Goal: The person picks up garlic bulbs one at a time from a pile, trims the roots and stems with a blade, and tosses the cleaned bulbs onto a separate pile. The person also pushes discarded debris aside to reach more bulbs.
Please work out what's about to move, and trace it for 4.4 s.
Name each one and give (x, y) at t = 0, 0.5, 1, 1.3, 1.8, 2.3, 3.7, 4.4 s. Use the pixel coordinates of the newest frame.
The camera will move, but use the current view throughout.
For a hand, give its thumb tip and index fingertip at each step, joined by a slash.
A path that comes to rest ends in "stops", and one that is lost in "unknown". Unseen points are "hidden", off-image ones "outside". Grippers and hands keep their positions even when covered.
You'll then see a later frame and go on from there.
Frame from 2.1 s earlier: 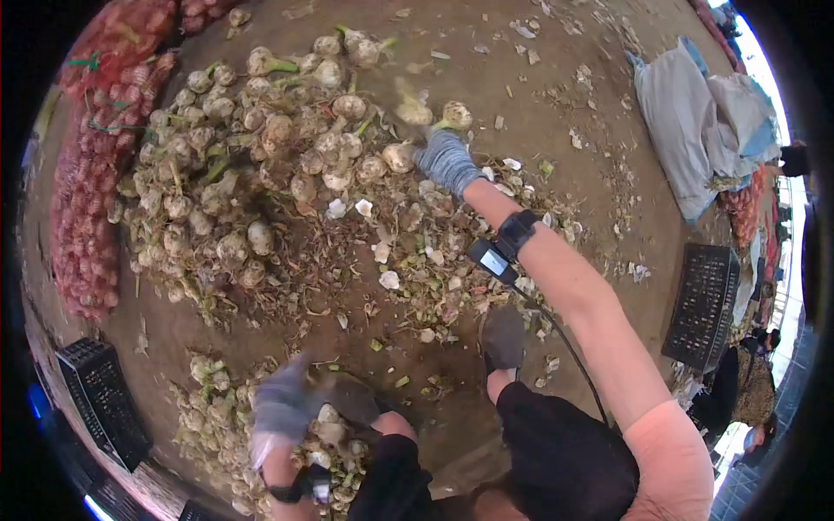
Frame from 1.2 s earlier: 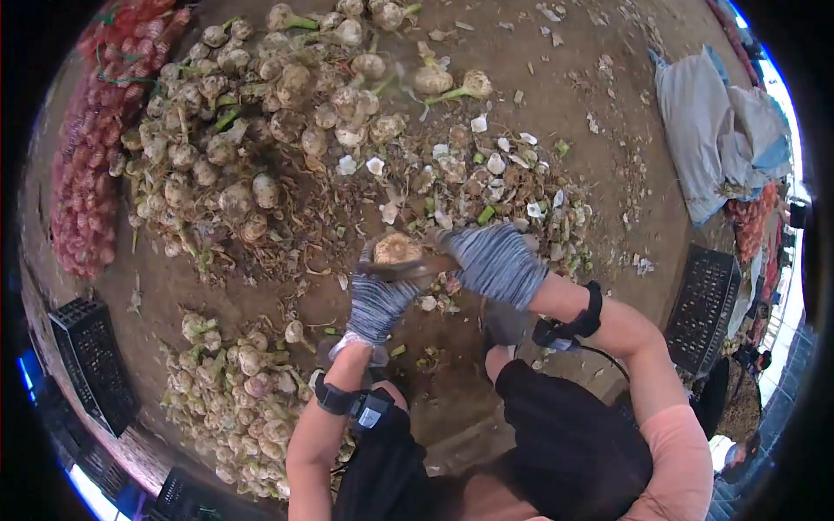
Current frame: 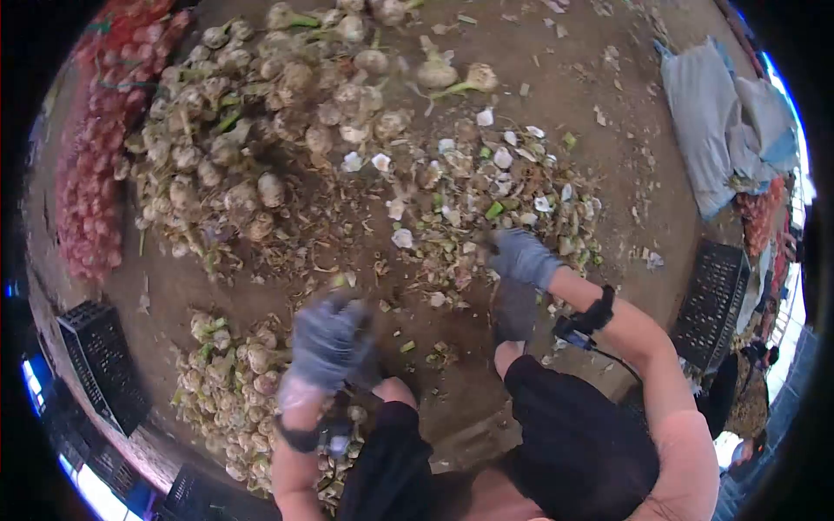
trimming knife: (485, 242) (469, 251) (448, 254) (432, 284) (490, 228) (439, 240) (458, 260) (459, 259)
garlic bulb with green stem: (241, 199) (241, 199) (344, 271) (397, 272) (416, 321) (422, 281) hidden hidden
brownish garlic bulb: (261, 227) (261, 227) (261, 227) (261, 227) (261, 227) (261, 227) (288, 227) (372, 249)
left hand: (375, 327)/(363, 306) (242, 225)/(232, 181) (367, 280)/(338, 235) (432, 294)/(408, 263) (441, 323)/(429, 290) (434, 318)/(437, 300) (313, 224)/(279, 218) (387, 256)/(350, 230)
right hand: (483, 259)/(486, 248) (471, 262)/(474, 250) (462, 270)/(462, 250) (463, 288)/(459, 264) (502, 247)/(501, 234) (447, 260)/(451, 244) (460, 272)/(464, 258) (465, 269)/(466, 257)

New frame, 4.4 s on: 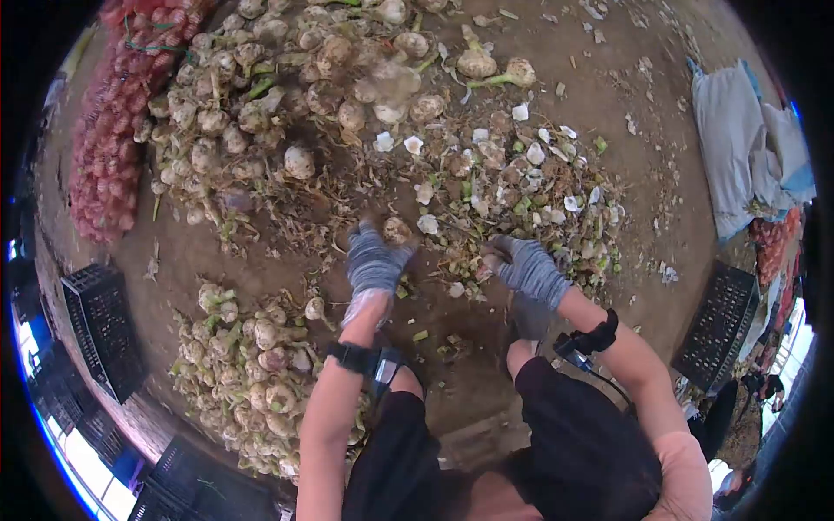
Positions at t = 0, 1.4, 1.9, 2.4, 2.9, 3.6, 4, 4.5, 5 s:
trimming knife: (485, 250) (519, 227) (484, 238) (501, 246) (486, 245) (437, 264) (465, 287) (480, 250) (502, 240)
brownish garlic bulb: (396, 232) (427, 283) (446, 276) hidden hidden hidden hidden hidden hidden
pale garlic bulb: (298, 162) (298, 162) (298, 162) (298, 162) (303, 157) (427, 246) (453, 275) (446, 305) hidden
left hand: (412, 240)/(376, 210) (463, 298)/(442, 264) (461, 309)/(459, 297) (253, 371)/(232, 352) (314, 169)/(288, 143) (443, 275)/(440, 243) (479, 306)/(471, 276) (470, 322)/(459, 299) (379, 310)/(372, 296)
right hand: (490, 260)/(491, 249) (542, 249)/(539, 227) (487, 261)/(496, 250) (502, 258)/(506, 246) (495, 258)/(495, 244) (480, 247)/(481, 239) (506, 261)/(499, 250) (489, 264)/(488, 247) (502, 254)/(510, 243)

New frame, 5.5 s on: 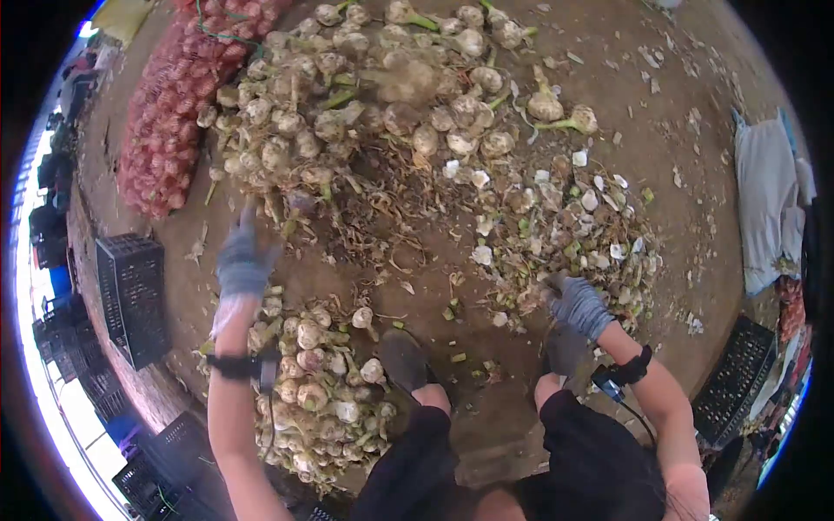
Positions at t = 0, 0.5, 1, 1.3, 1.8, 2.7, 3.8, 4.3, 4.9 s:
trimming knife: (547, 281) (540, 281) (476, 306) (486, 304) (533, 279) (537, 281) (471, 304) (537, 282) (549, 281)
large garlic bulb: hidden (325, 191) (466, 283) (472, 287) (494, 313) hidden hidden hidden hidden
garlic bulb: hidden hidden hidden hidden hidden hidden (466, 289) (485, 309) hidden
left hand: (273, 241)/(256, 209) (334, 206)/(307, 163) (478, 317)/(468, 275) (489, 325)/(490, 304) (514, 334)/(504, 295) (276, 266)/(278, 242) (481, 317)/(470, 286) (499, 322)/(492, 296) (410, 320)/(402, 305)
right hand: (546, 294)/(550, 282) (540, 294)/(542, 282) (515, 305)/(514, 284) (526, 295)/(522, 278) (541, 292)/(543, 276) (537, 295)/(540, 283) (511, 300)/(508, 282) (546, 298)/(547, 281) (553, 304)/(560, 288)

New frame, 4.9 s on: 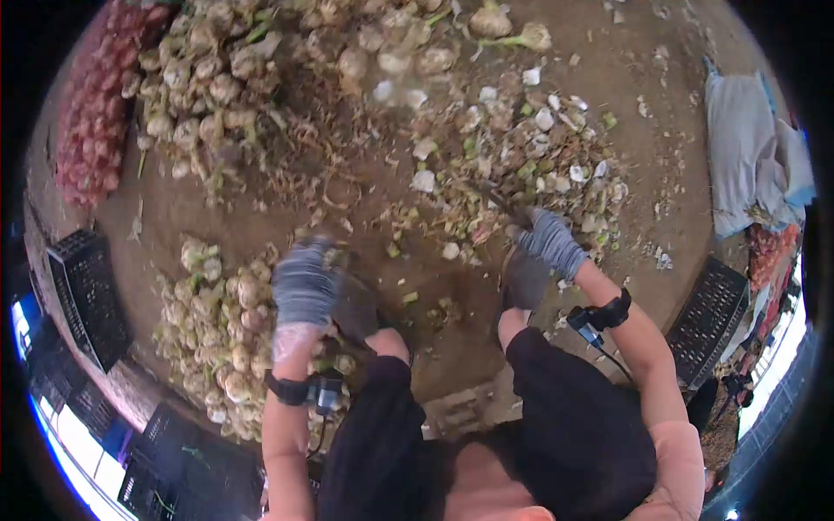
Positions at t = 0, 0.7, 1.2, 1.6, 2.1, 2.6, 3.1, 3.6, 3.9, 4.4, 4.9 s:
trimming knife: (503, 206) (491, 220) (479, 221) (476, 219) (497, 212) (486, 207) (492, 208) (478, 205) (484, 213) stops
purplish garlic bulb: (226, 152) (226, 152) (226, 152) (254, 161) (291, 174) (313, 188) stops
large long-stemmed garlic bulb: hidden hidden hidden hidden (381, 154) (406, 181) stops
pale stemmed garlic bulb: hidden hidden hidden hidden hidden (320, 97) (349, 117) stops
brownish stemmed garlic bulb: hidden hidden hidden hidden hidden hidden hidden hidden hidden (357, 152) (377, 159)
left hand: (348, 260)/(336, 244) (205, 383)/(187, 366) (194, 230)/(167, 210) (242, 124)/(219, 113) (332, 184)/(323, 150) (283, 90)/(247, 85) (201, 136)/(164, 143) (212, 136)/(167, 141) (197, 137)/(169, 128) (288, 155)/(273, 124) (212, 177)/(197, 169)
right hand: (509, 231)/(516, 214) (494, 247)/(495, 231) (488, 245)/(483, 230) (484, 238)/(485, 224) (504, 236)/(505, 215) (493, 227)/(497, 216) (494, 227)/(497, 209) (482, 226)/(485, 212) (487, 228)/(490, 213) (488, 232)/(490, 215) (486, 226)/(487, 212)

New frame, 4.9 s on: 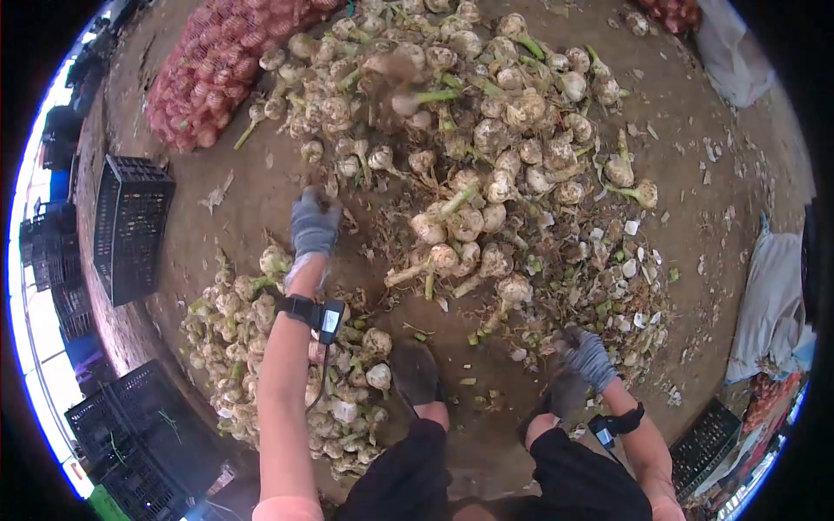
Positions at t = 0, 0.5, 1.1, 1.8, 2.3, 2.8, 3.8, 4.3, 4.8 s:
trimming knife: (560, 332) (562, 330) (561, 322) (555, 333) (552, 328) (548, 331) (572, 345) (582, 350) (551, 361)
stemmed garlic bulb: (443, 259) (443, 259) (443, 259) (443, 259) (443, 259) (443, 259) (499, 300) (527, 321) (537, 339)
small garlic bulb: hidden hidden hidden (346, 161) (314, 206) (53, 262) hidden hidden hidden
left hand: (334, 204)/(321, 187) (354, 187)/(348, 171) (365, 145)/(326, 140) (360, 178)/(350, 150) (316, 218)/(308, 199) (73, 265)/(76, 266) (469, 233)/(489, 202) (557, 343)/(543, 301) (554, 377)/(554, 339)
right hand: (559, 344)/(562, 332) (560, 341)/(562, 328) (557, 337)/(561, 326) (552, 347)/(555, 335) (555, 354)/(560, 341) (550, 353)/(557, 338) (568, 368)/(573, 343) (587, 365)/(590, 352) (585, 367)/(583, 355)

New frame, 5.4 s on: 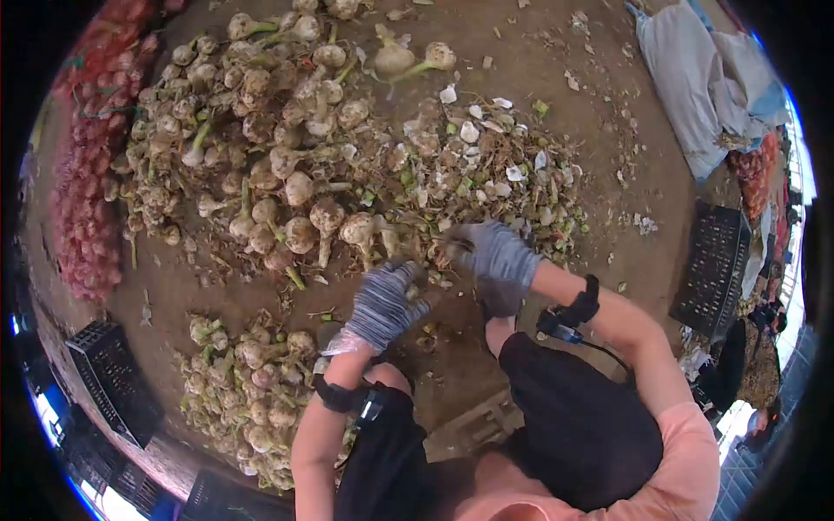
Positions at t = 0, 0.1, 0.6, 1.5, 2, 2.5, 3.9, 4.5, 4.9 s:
trimming knife: (437, 238) (437, 229) (465, 236) (375, 289) (443, 228) (406, 248) (410, 260) (414, 246) (405, 247)
purplish garlic bulb: (278, 259) (278, 259) (278, 259) (352, 276) (369, 313) (391, 295) hidden hidden hidden
garlic bulb: (262, 240) (262, 240) (262, 240) (262, 240) (262, 240) (262, 240) (322, 270) (376, 287) (391, 280)
left hand: (432, 299)/(419, 278) (424, 307)/(423, 293) (251, 406)/(231, 397) (373, 295)/(346, 261) (390, 322)/(373, 279) (415, 306)/(402, 289) (344, 273)/(313, 249) (400, 298)/(369, 269) (410, 305)/(403, 288)
right hand: (452, 248)/(452, 236) (451, 242)/(450, 229) (468, 244)/(472, 231) (417, 286)/(410, 262) (470, 240)/(465, 229) (426, 257)/(429, 245) (426, 272)/(424, 251) (451, 248)/(450, 235) (414, 260)/(418, 239)

